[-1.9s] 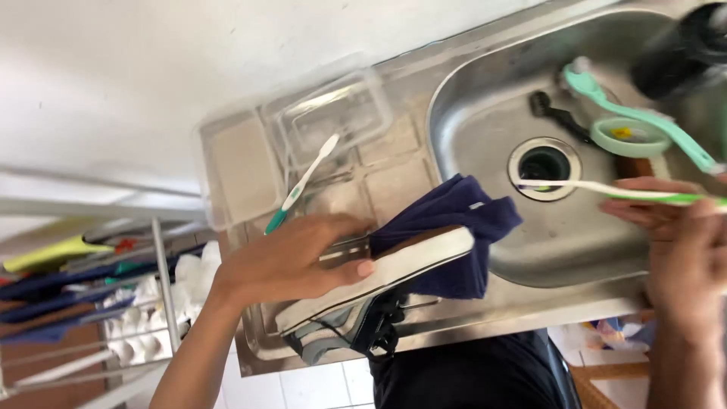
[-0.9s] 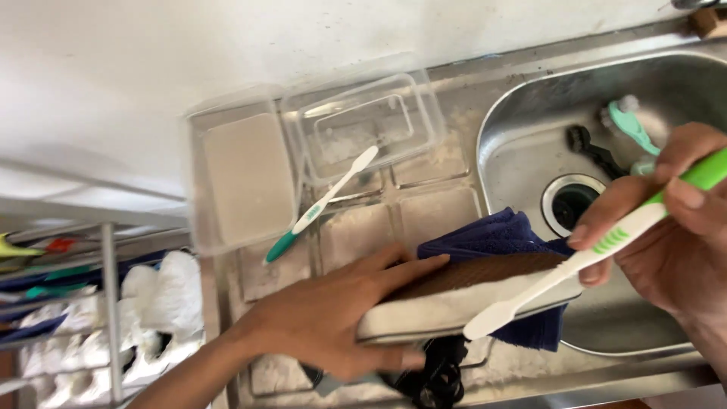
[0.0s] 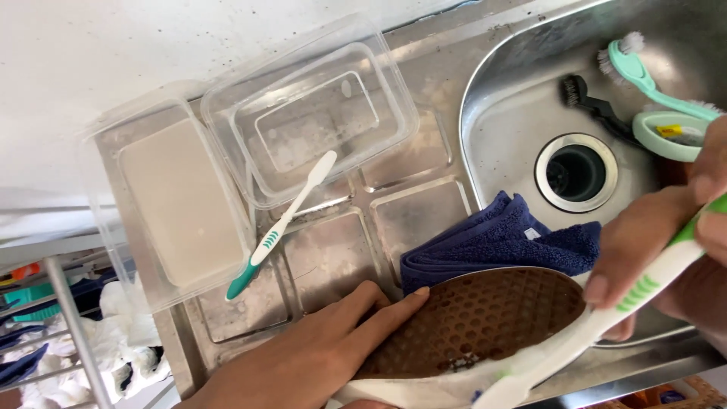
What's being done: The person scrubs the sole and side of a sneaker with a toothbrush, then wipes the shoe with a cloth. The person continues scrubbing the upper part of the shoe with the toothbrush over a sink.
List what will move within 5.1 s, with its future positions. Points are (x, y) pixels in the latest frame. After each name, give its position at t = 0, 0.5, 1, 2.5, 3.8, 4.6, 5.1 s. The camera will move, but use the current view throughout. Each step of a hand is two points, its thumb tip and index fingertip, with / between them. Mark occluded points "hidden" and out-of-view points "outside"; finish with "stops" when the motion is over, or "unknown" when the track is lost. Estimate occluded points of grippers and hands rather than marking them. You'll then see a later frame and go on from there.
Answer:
black sneaker with white rim and brown sole: (460, 352) (457, 346) (458, 348) (467, 356) (429, 387) (423, 384) (426, 381)
lime green and white toothbrush: (627, 304) (643, 282) (619, 323) (625, 332) (620, 319) (619, 283) (610, 325)
left hand: outside/(429, 289) (413, 395)/(427, 285) (406, 399)/(426, 281) (410, 403)/(427, 283) outside/(413, 297) outside/(379, 309) outside/(365, 348)
right hand: (720, 206)/(691, 200) (701, 212)/(634, 223) (607, 306)/(639, 330) (580, 340)/(643, 361) outside/(713, 263) (644, 262)/(602, 277) (726, 282)/(717, 294)

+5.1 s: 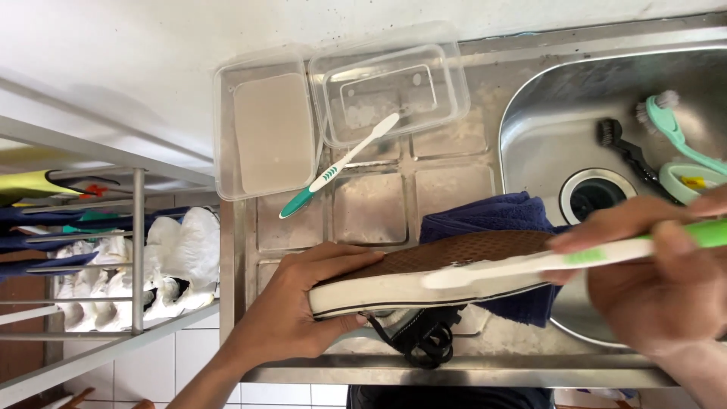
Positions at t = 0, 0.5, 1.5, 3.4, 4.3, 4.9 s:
black sneaker with white rim and brown sole: (426, 290) (429, 281) (438, 285) (441, 284) (444, 283) (451, 283)
lime green and white toothbrush: (577, 259) (549, 271) (626, 314) (610, 256) (638, 233) (608, 267)
left hand: (370, 318)/(385, 254) (355, 307)/(391, 245) (351, 309)/(390, 244) (370, 303)/(391, 243) (383, 299)/(399, 241) (386, 299)/(401, 242)
right hand: (665, 230)/(654, 232) (648, 243)/(616, 237) (616, 299)/(614, 327) (644, 234)/(612, 239) (711, 199)/outside (691, 228)/(623, 247)

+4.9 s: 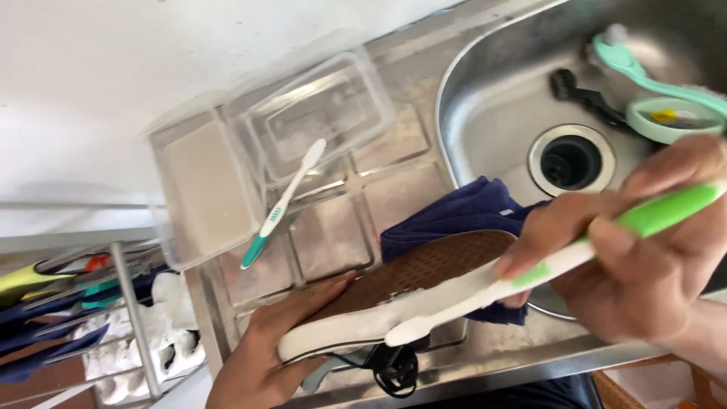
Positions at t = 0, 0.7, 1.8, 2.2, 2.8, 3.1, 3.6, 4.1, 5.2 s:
black sneaker with white rim and brown sole: (398, 312) (383, 309) (384, 308) (382, 303) (380, 312) (384, 312) (378, 320) (382, 312) (378, 321)
lime green and white toothbrush: (528, 276) (563, 269) (614, 297) (608, 293) (597, 288) (580, 287) (578, 267) (583, 268) (473, 262)
left hand: (327, 355)/(342, 278) (318, 353)/(324, 283) (317, 351)/(326, 278) (312, 351)/(322, 278) (312, 356)/(321, 282) (311, 355)/(322, 283) (309, 358)/(320, 284) (312, 357)/(321, 283) (308, 365)/(317, 286)
right hand: (598, 219)/(541, 248) (599, 234)/(565, 262) (595, 267)/(585, 292) unknown

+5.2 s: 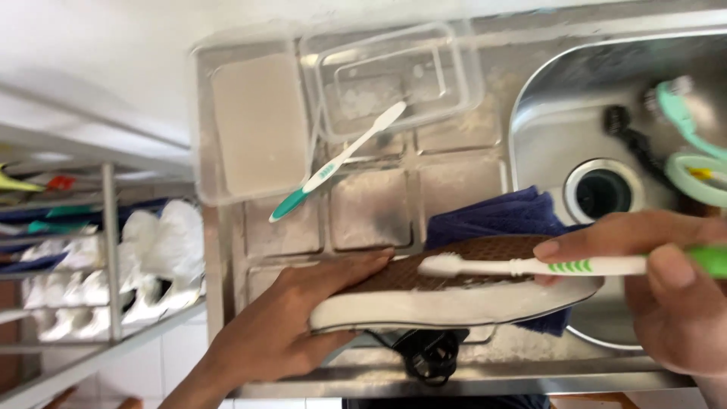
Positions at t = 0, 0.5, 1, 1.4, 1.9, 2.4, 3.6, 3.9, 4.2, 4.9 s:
lime green and white toothbrush: (566, 267) (648, 308) (585, 305) (627, 294) (653, 315) (593, 321) (610, 299) (627, 300) (591, 316) (629, 313)
right hand: (662, 248)/(559, 255) (653, 326)/(613, 310) (690, 285)/(582, 290) (605, 290)/(629, 315) (655, 308)/(639, 320) (564, 398)/(703, 377) (659, 294)/(598, 288) (620, 316)/(576, 307) (612, 311)/(569, 294) (676, 308)/(613, 308)

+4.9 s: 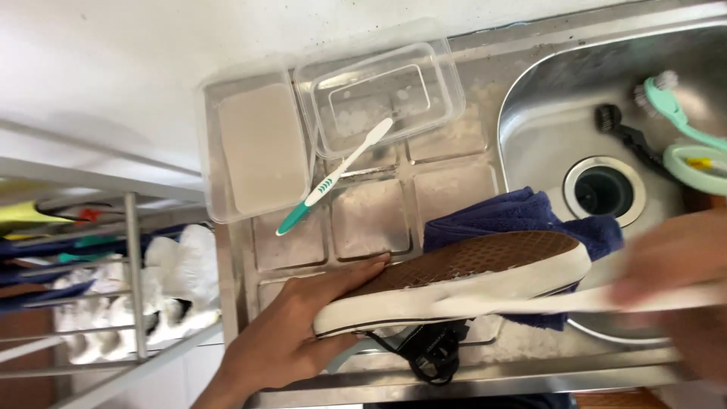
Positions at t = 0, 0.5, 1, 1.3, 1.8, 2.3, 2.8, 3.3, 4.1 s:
black sneaker with white rim and brown sole: (443, 298) (444, 300) (447, 297) (445, 299) (438, 304) (438, 301) (435, 324) (430, 321) (435, 318)
lime green and white toothbrush: (625, 299) (604, 241) (646, 224) (634, 224) (664, 236) (640, 194) (500, 136) (468, 159) (486, 145)
left hand: (367, 330)/(383, 257) (376, 332)/(390, 259) (379, 330)/(393, 257) (378, 330)/(391, 257) (390, 343)/(396, 266) (380, 339)/(388, 279) (369, 342)/(389, 285) (362, 343)/(380, 283) (372, 342)/(389, 277)
right hand: (667, 289)/(611, 296) (655, 199)/(693, 172) (657, 206)/outside (709, 178)/outside outside (622, 218)/(606, 183) (512, 172)/(487, 139) (470, 176)/(472, 166) (472, 158)/(495, 161)

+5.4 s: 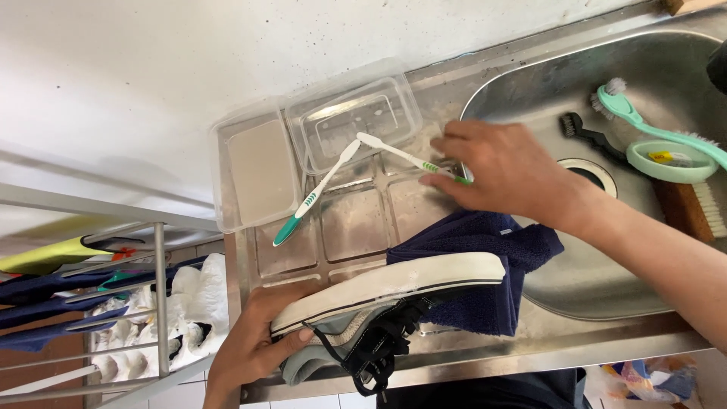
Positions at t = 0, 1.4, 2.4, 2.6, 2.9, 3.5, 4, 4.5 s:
black sneaker with white rim and brown sole: (375, 307) (467, 269) (456, 297) (448, 296) (477, 279) (407, 299) (416, 293) (453, 270)
lime green and white toothbrush: (423, 165) (534, 153) stops
navy blue cloth: (483, 247) (479, 326) (599, 248) (544, 248) (458, 311) (466, 315) (554, 282) (388, 318)
left hand: (315, 327)/(338, 285) (370, 335)/(392, 291) (384, 320)/(409, 276) (388, 315)/(413, 276) (384, 317)/(386, 301) (386, 342)/(332, 243) (380, 335)/(290, 250) (371, 329)/(286, 262)
right hand: (426, 181)/(439, 158) (391, 364)/(374, 325) (631, 277)/(597, 248) (523, 303)/(529, 257) (397, 322)/(394, 304) (451, 377)/(462, 309) (502, 371)/(511, 353) (332, 339)/(325, 308)

